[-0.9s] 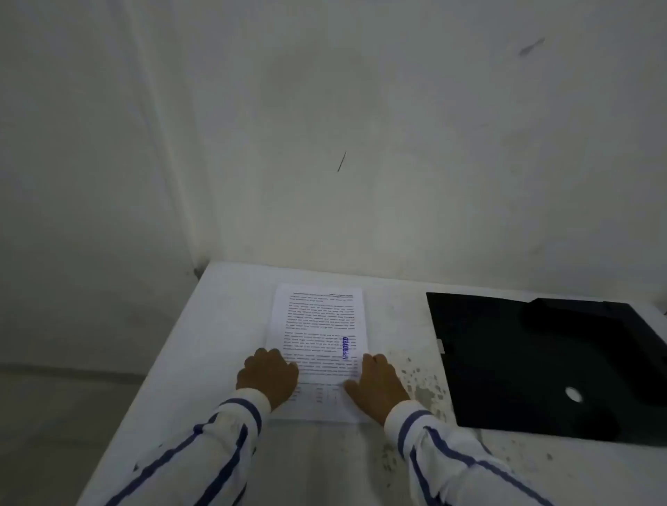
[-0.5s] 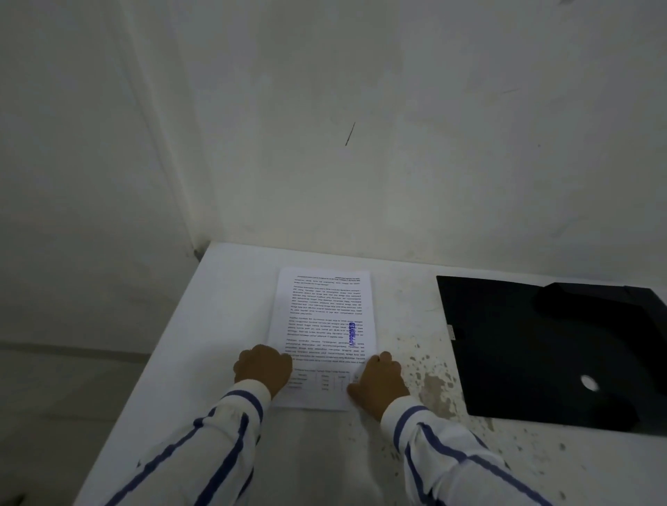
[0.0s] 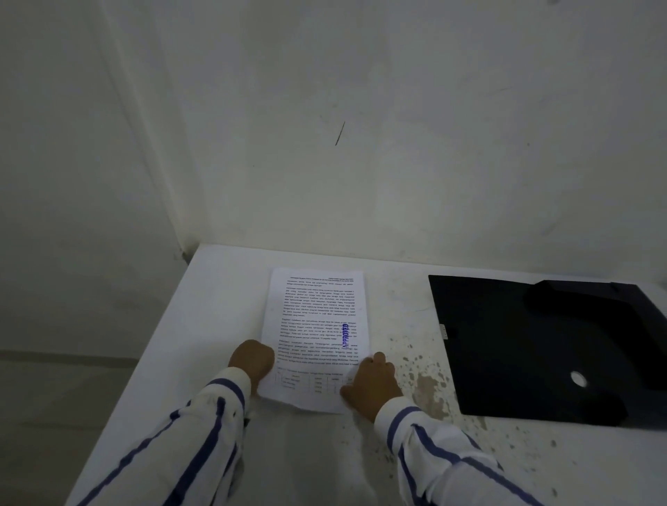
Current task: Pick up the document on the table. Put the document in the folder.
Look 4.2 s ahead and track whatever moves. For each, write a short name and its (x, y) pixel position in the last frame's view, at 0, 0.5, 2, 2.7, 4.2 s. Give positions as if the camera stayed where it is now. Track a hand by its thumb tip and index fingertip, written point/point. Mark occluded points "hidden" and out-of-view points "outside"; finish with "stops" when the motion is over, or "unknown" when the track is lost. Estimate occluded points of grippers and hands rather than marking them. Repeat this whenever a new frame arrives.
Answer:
stamped paper document: (315, 336) (321, 329) (547, 340) (534, 344) (583, 351)
left hand: (264, 359)/(269, 366) (272, 351)/(269, 350) (492, 357)/(485, 351) (477, 363)/(472, 352) (509, 373)/(502, 354)
right hand: (343, 381)/(361, 363) (357, 367)/(359, 369) (596, 372)/(584, 346) (571, 380)/(564, 371) (623, 393)/(612, 386)

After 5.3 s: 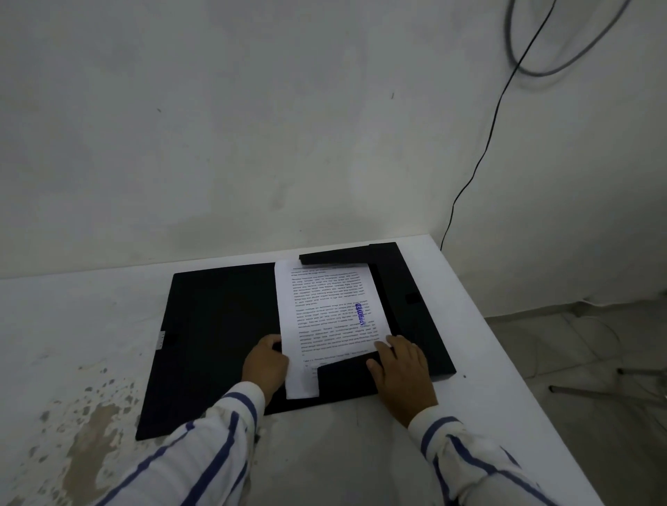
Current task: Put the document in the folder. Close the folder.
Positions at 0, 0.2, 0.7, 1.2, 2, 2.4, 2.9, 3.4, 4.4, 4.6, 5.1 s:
stamped paper document: (333, 324) (349, 321) (365, 315) (368, 312) (368, 312) (368, 312) (370, 318) (370, 318) (370, 318) hidden hidden
black document folder: (295, 332) (295, 332) (295, 332) (295, 332) (295, 332) (295, 332) (295, 332) (307, 322) (349, 304) (373, 300) (375, 311)
left hand: (279, 359)/(286, 338) (298, 357)/(302, 336) (327, 347)/(330, 331) (323, 337)/(325, 318) (326, 335)/(330, 318) (327, 336)/(325, 321) (240, 359)/(232, 341) (174, 378)/(165, 383) (330, 297)/(337, 274) (351, 311)/(332, 291) (364, 333)/(334, 307)
right hand: (373, 363)/(381, 349) (387, 354)/(395, 340) (395, 351)/(403, 338) (402, 336)/(411, 321) (399, 340)/(408, 325) (400, 338)/(408, 323) (290, 350)/(297, 330) (247, 387)/(254, 356) (355, 267)/(351, 235) (410, 282)/(407, 255) (423, 329)/(428, 311)

